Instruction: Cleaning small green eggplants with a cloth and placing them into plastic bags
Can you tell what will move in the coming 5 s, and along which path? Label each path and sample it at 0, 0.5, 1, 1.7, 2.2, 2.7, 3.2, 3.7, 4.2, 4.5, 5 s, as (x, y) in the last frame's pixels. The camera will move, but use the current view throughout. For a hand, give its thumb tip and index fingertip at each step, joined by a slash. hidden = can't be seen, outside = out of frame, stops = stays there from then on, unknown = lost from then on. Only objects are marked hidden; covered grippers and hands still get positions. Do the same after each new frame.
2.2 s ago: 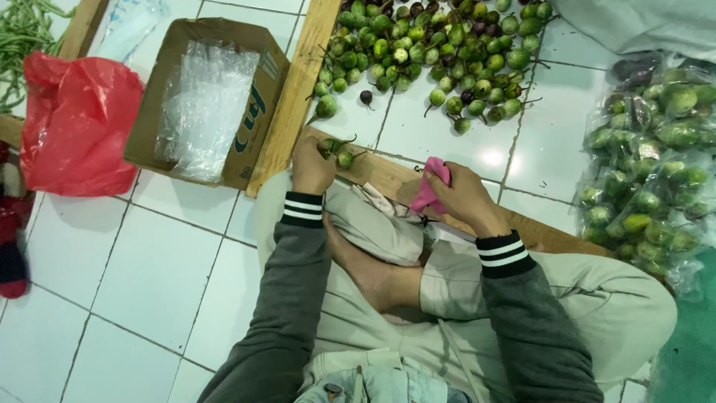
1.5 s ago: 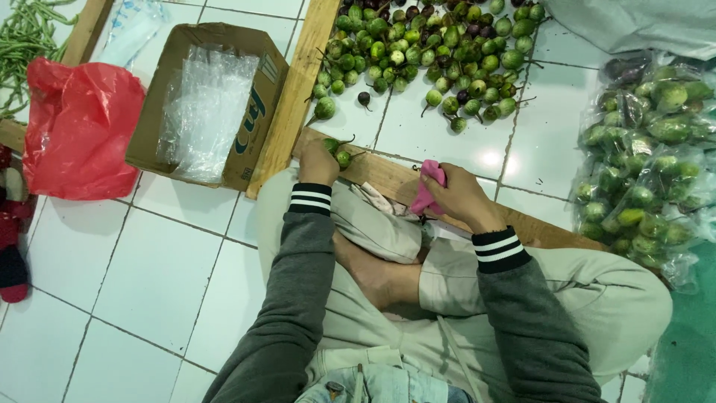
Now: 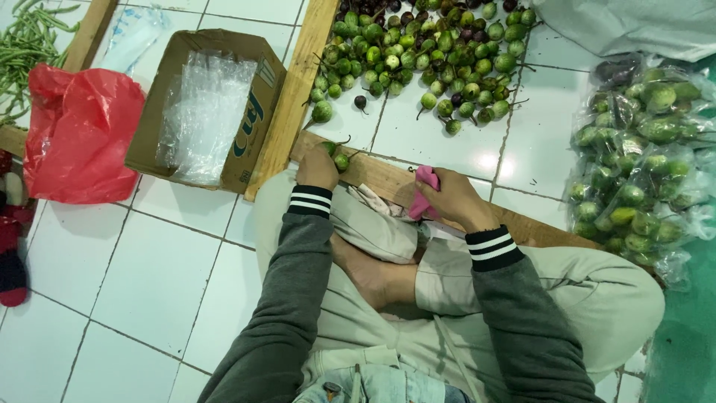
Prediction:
small clear plastic bag: hidden hidden hidden hidden hidden hidden hidden hidden hidden (198, 90) (242, 112)
left hand: (329, 162)/(323, 161) (326, 158)/(319, 156) (353, 156)/(357, 143) (405, 199)/(412, 193) (381, 166)/(381, 168) (226, 121)/(220, 114) (175, 141)/(184, 139) (182, 145)/(183, 139) (185, 144)/(183, 139) (169, 131)/(162, 134) (203, 105)/(209, 104)
right hand: (414, 185)/(425, 183) (416, 189)/(426, 187) (420, 196)/(428, 165) (404, 200)/(424, 167) (406, 176)/(421, 160) (291, 153)/(296, 145) (228, 136)/(229, 127) (230, 141)/(234, 131) (220, 120)/(218, 116) (202, 86)/(198, 82) (282, 133)/(285, 123)

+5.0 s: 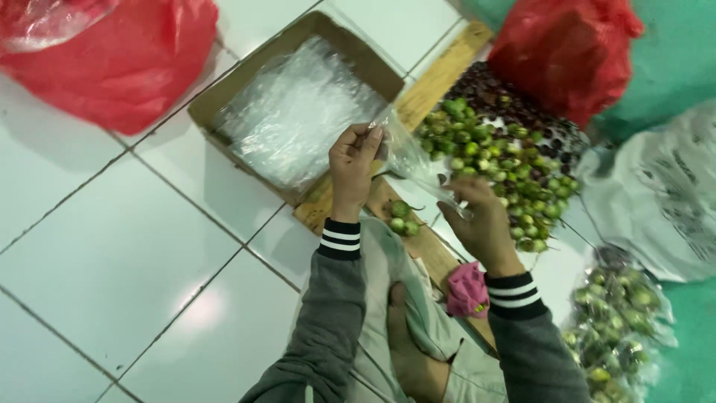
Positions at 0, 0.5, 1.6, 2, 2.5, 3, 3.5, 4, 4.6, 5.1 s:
small clear plastic bag: (412, 159) (504, 246) (511, 265) (507, 269) (501, 270) (496, 178) (452, 148) (442, 148) (465, 180) (493, 197)
small green eggplant: (399, 209) (399, 209) (399, 209) (399, 209) (399, 209) (400, 209) (401, 208) (433, 207) (479, 206) (506, 222)
left hand: (376, 130)/(380, 130) (455, 192)/(452, 190) (493, 257)/(497, 256) (503, 256)/(507, 245) (492, 251)/(498, 248) (457, 185)/(457, 184) (419, 158)/(417, 160) (417, 151)/(415, 155) (487, 195)/(491, 193) (494, 222)/(506, 219)
right hand: (436, 200)/(446, 193) (538, 277)/(547, 299) (524, 282)/(538, 269) (512, 281)/(511, 277) (515, 279)/(543, 259) (456, 272)/(463, 267) (404, 213)/(403, 198) (399, 205)/(401, 192) (480, 211)/(510, 189) (499, 216)/(513, 224)

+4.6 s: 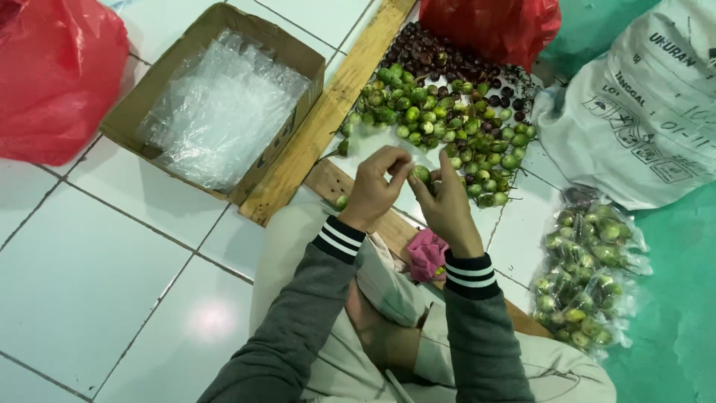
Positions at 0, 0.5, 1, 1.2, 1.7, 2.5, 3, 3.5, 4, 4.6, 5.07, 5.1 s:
small clear plastic bag: (386, 151) (423, 163) (435, 186) (442, 191) (392, 156) (406, 159) (407, 180) (398, 169) (395, 166) (396, 167) (395, 180) (395, 182)
small green eggplant: (420, 175) (450, 187) (445, 188) (439, 192) hidden hidden hidden hidden hidden hidden hidden hidden
small green eggplant: (364, 208) (364, 208) (364, 208) (364, 208) (364, 208) (412, 171) hidden hidden hidden hidden hidden hidden
small green eggplant: (341, 203) (341, 203) (341, 203) (341, 203) (341, 203) (341, 203) (341, 203) hidden hidden (397, 207) (403, 170) (403, 171)
left hand: (411, 163)/(414, 159) (427, 189)/(436, 183) (429, 187)/(432, 184) (429, 187)/(434, 181) (381, 148)/(386, 143) (392, 159)/(394, 149) (404, 165)/(407, 161) (385, 165)/(388, 155) (375, 161)/(381, 151) (379, 159)/(383, 160) (393, 164)/(398, 163) (395, 164)/(399, 163)
right hand: (413, 180)/(444, 152) (433, 182)/(453, 187) (445, 186)/(457, 192) (449, 185)/(461, 180) (384, 208)/(394, 196) (413, 173)/(409, 167) (415, 165)/(431, 188) (403, 175)/(406, 177) (353, 214)/(350, 201) (393, 212)/(396, 201) (401, 172)/(406, 187) (400, 172)/(407, 188)

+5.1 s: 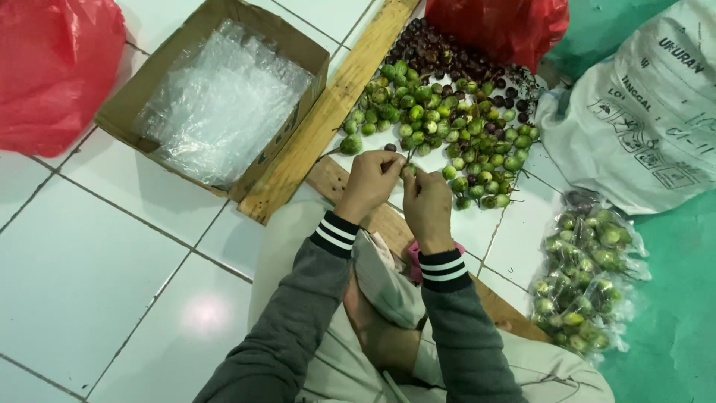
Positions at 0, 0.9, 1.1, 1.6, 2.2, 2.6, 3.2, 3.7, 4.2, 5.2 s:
small clear plastic bag: (401, 181) (406, 197) (408, 197) (450, 215) (469, 259) (512, 262) (447, 274) (456, 261) (561, 254) (596, 280)
left hand: (400, 164)/(405, 162) (412, 175)/(420, 167) (414, 188)/(416, 149) (442, 225)/(437, 235) (448, 272)/(453, 269) (491, 280)/(486, 277) (466, 298)/(460, 287) (452, 272)/(448, 269) (545, 255)/(553, 249) (579, 247)/(543, 237)
right hand: (406, 172)/(412, 188) (412, 192)/(415, 199) (421, 189)/(425, 199) (474, 192)/(477, 214) (508, 246)/(506, 258) (567, 264)/(589, 252) (458, 276)/(446, 261) (480, 262)/(458, 269) (502, 267)/(500, 259) (616, 263)/(618, 246)

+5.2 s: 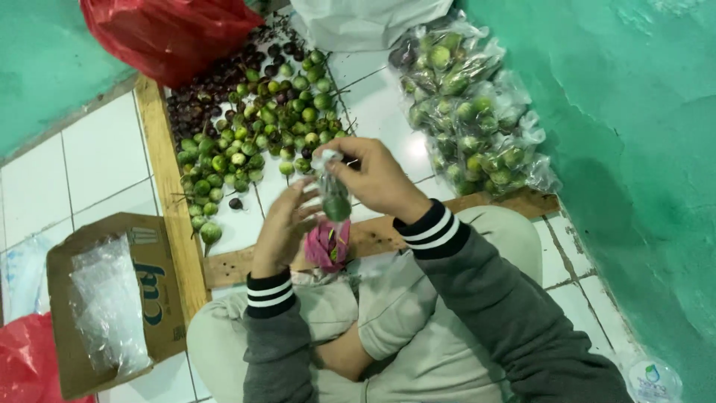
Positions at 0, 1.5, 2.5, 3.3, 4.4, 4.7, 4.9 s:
pink cloth: (328, 244) (328, 244) (323, 245) (306, 230) (293, 218) (281, 214) (262, 228)
small clear plastic bag: (332, 190) (462, 83) hidden hidden hidden hidden hidden
left hand: (301, 180)/(314, 177) (484, 104)/(485, 85) (312, 242)/(316, 243) (280, 219)/(302, 229) (271, 214)/(292, 205) (250, 217)/(261, 218) (245, 220)/(258, 217)
right hand: (327, 163)/(314, 150) (525, 62)/(527, 71) (305, 239)/(331, 222) (303, 211)/(300, 207) (285, 199)/(283, 198) (300, 193)/(313, 177) (283, 199)/(315, 175)

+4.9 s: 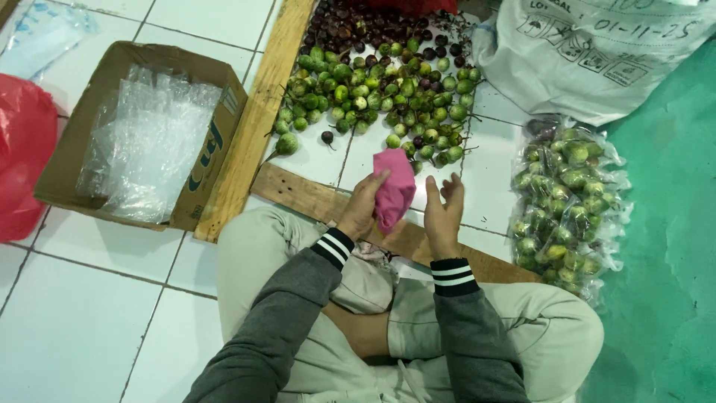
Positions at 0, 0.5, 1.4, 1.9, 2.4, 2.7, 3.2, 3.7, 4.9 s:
pink cloth: (394, 187) (388, 210) (413, 201) (404, 214) (403, 204) (399, 201) (417, 191) (414, 199) (398, 224)
left hand: (395, 172)/(398, 176) (394, 193)/(406, 184) (386, 202)/(393, 187) (387, 229)/(395, 211) (396, 233)/(395, 198) (389, 218)/(382, 199) (400, 206)/(414, 204) (397, 192)/(389, 179) (383, 177)/(390, 173)
right hand: (428, 177)/(453, 174) (396, 203)/(398, 171) (444, 197)/(432, 187) (429, 223)/(424, 215) (405, 216)/(417, 184) (404, 217)/(398, 210) (408, 168)/(414, 183) (410, 200)/(423, 188) (387, 222)/(386, 221)

